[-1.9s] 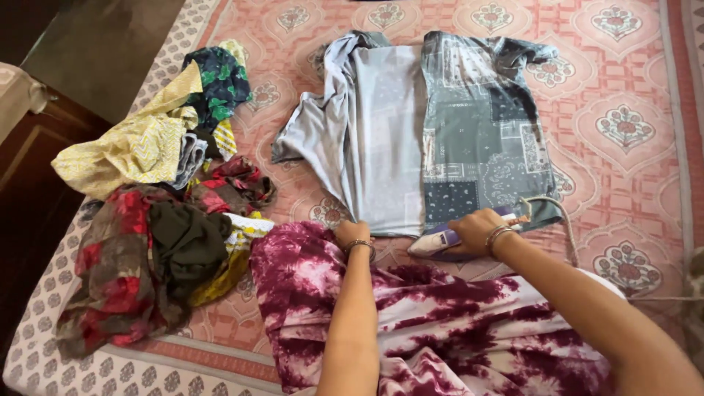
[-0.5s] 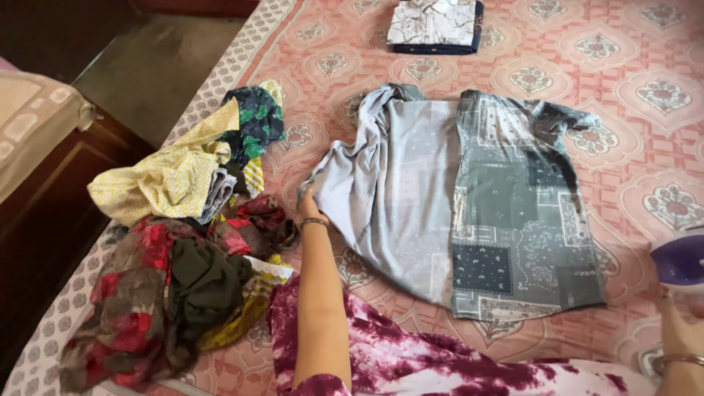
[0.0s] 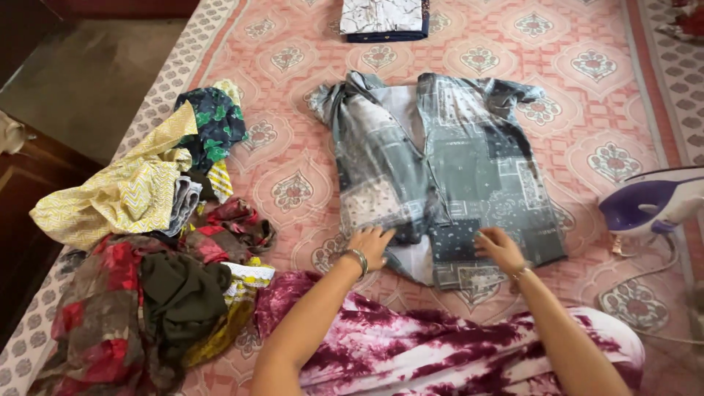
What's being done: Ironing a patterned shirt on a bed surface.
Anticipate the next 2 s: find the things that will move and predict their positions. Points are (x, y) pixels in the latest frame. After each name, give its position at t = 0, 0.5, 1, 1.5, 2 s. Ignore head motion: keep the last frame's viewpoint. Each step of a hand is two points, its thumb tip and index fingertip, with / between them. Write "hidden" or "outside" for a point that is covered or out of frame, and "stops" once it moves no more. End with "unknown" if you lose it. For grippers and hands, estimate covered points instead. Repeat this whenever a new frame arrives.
left hand: (385, 260)/(392, 229) (390, 245)/(374, 228) (410, 270)/(412, 258) (348, 258)/(342, 248) (352, 253)/(353, 256)
right hand: (482, 235)/(479, 232) (429, 204)/(430, 206) (414, 180)/(415, 182) (446, 228)/(448, 225) (442, 255)/(443, 255)

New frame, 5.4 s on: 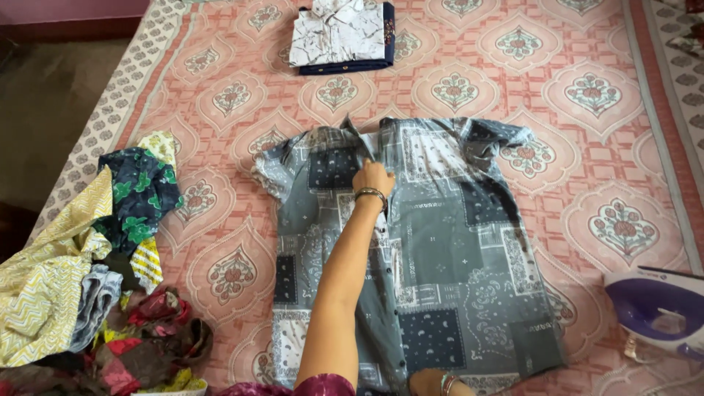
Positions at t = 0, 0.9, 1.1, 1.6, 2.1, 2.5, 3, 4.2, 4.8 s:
grey-green patchwork print shirt: (401, 247) (397, 254) (399, 256) (393, 259) (395, 256) (395, 251) (392, 250) (393, 275) (407, 259)
purple and white electric iron: (662, 310) (662, 310) (662, 310) (662, 310) (662, 310) (662, 310) (662, 310) (466, 350) (360, 332)
left hand: (393, 174)/(380, 174) (377, 189)/(372, 189) (372, 190)/(373, 182) (348, 169)/(347, 168) (379, 172)/(376, 159) (352, 148)/(349, 146) (385, 180)/(373, 153) (274, 366)/(269, 352) (291, 354)/(287, 320)
right hand: outside outside outside outside outside outside (396, 391)/(400, 386) (470, 363)/(483, 338) (339, 318)/(362, 296)

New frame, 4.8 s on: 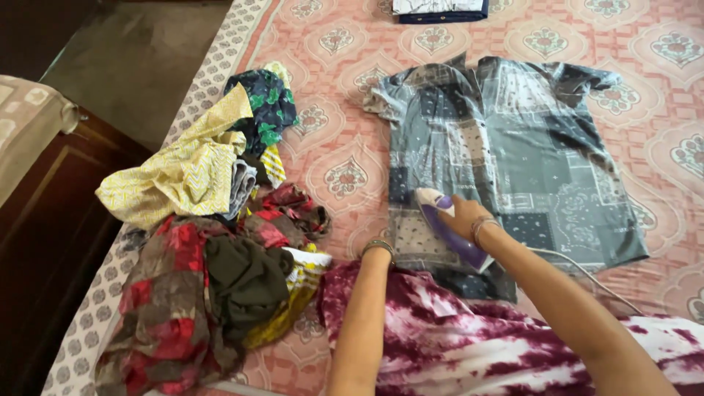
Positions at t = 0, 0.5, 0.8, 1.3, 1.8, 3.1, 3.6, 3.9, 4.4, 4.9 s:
purple and white electric iron: (453, 229) (456, 201) (446, 242) (439, 155) (417, 152) (428, 216) (435, 239) (421, 237) (447, 259) (389, 250)
left hand: (385, 252)/(378, 230) (390, 214)/(381, 204) (391, 224)/(380, 208) (391, 224)/(380, 211) (391, 230)/(389, 219) (398, 256)/(389, 249) (395, 263)/(388, 257) (389, 249)/(384, 246) (376, 253)/(375, 253) (384, 307)/(380, 307)
right hand: (439, 214)/(455, 203) (443, 180)/(457, 174) (437, 232)/(445, 218) (428, 138)/(442, 131) (410, 141)/(417, 129) (416, 212)/(419, 198) (427, 230)/(428, 215) (406, 227)/(408, 212) (436, 250)/(435, 231) (378, 246)/(379, 226)

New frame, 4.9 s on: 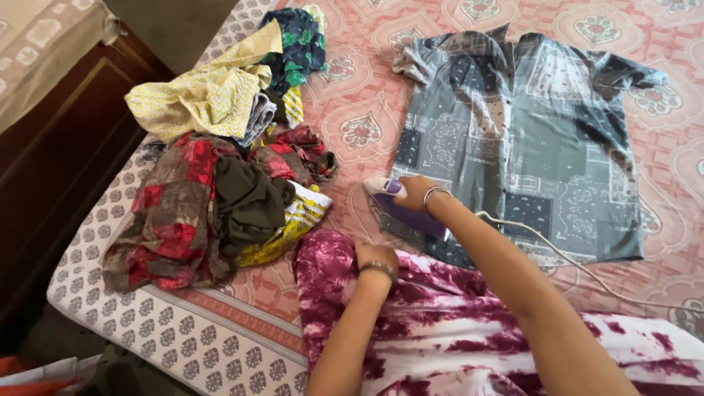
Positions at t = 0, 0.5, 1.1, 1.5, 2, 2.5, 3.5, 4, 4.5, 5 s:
purple and white electric iron: (406, 207) (420, 251) (465, 237) (456, 197) (468, 155) (461, 174) (490, 215) (468, 231) (467, 244) (498, 263)
left hand: (391, 258)/(386, 258) (390, 273)/(388, 275) (404, 201)/(407, 180) (414, 202)/(399, 180) (423, 186)/(413, 166) (456, 175)/(446, 160) (481, 219)/(477, 199) (441, 239)/(451, 216) (440, 253)/(450, 230) (467, 264)/(482, 248)
right hand: (396, 201)/(400, 184) (415, 251)/(419, 231) (466, 226)/(466, 226) (449, 182)/(462, 182) (477, 169)/(488, 161) (501, 228)/(510, 205) (477, 271)/(485, 274) (488, 284)/(493, 288) (485, 302)/(495, 300) (502, 317)/(514, 316)

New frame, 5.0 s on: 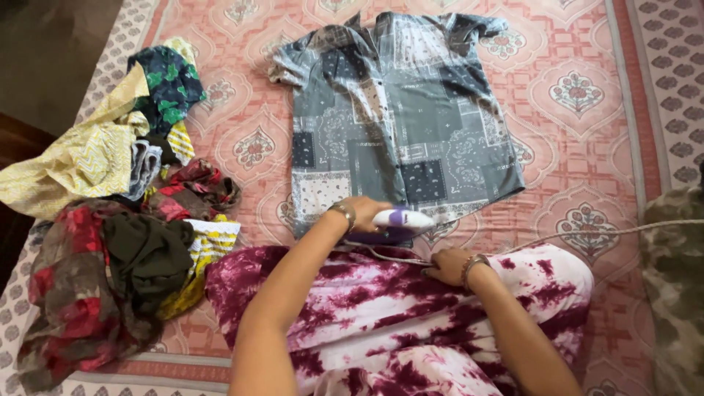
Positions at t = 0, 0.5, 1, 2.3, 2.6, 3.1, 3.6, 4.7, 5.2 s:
grey-green patchwork print shirt: (398, 123) (398, 123) (398, 123) (387, 133) (391, 131) (382, 123) (391, 124) (395, 132) (390, 132)
purple and white electric iron: (391, 225) (370, 192) (376, 150) (309, 143) (302, 133) (305, 125) (305, 125) (305, 125) (331, 160)
left hand: (381, 235)/(391, 215) (362, 204)/(363, 184) (379, 164)/(372, 149) (318, 176)/(307, 165) (317, 157)/(305, 155) (370, 145)/(380, 147) (365, 144)/(370, 147) (370, 123)/(383, 117) (272, 110)/(268, 103)
right hand: (428, 271)/(440, 266) (421, 218)/(429, 222) (409, 224)/(415, 232) (382, 150)/(390, 149) (383, 172)/(395, 171) (380, 162)/(384, 160) (378, 164)/(380, 162) (357, 183)/(357, 168) (333, 172)/(336, 164)

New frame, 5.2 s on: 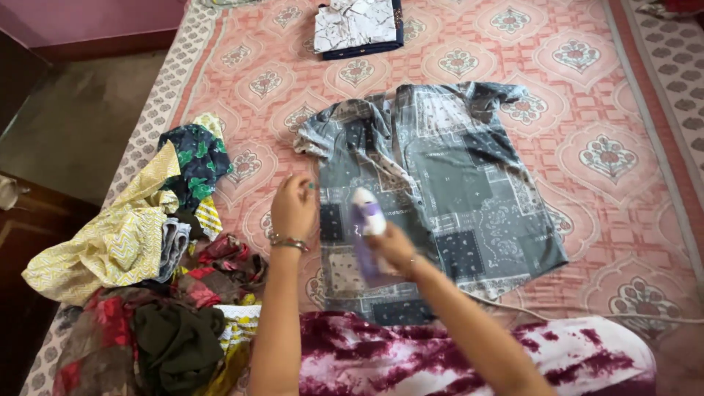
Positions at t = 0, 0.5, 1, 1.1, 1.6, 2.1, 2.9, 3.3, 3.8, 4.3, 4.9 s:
grey-green patchwork print shirt: (427, 198) (420, 199) (434, 190) (438, 189) (430, 196) (422, 194) (432, 191) (432, 195) (429, 201) (438, 204) (428, 194)
purple and white electric iron: (372, 235) (540, 248) (498, 273) (498, 269) (522, 227) (516, 195) (525, 203) stops
left hand: (311, 187)/(307, 179) (425, 228)/(409, 211) (340, 240)/(341, 230) (346, 244)/(346, 234) (393, 282)/(405, 271) (383, 303)/(386, 297) (373, 299)/(376, 281) (378, 307)/(383, 281) (380, 302)/(374, 291) (357, 212)/(365, 198) (337, 162)/(342, 151)
right hand: (369, 240)/(370, 230) (537, 266)/(541, 263) (506, 280)/(509, 270) (506, 275)/(509, 265) (519, 239)/(527, 226) (501, 219)/(509, 211) (401, 303)/(396, 296) (391, 313)/(393, 297) (389, 314)/(388, 298) (396, 323)/(392, 307) (419, 274)/(411, 263)

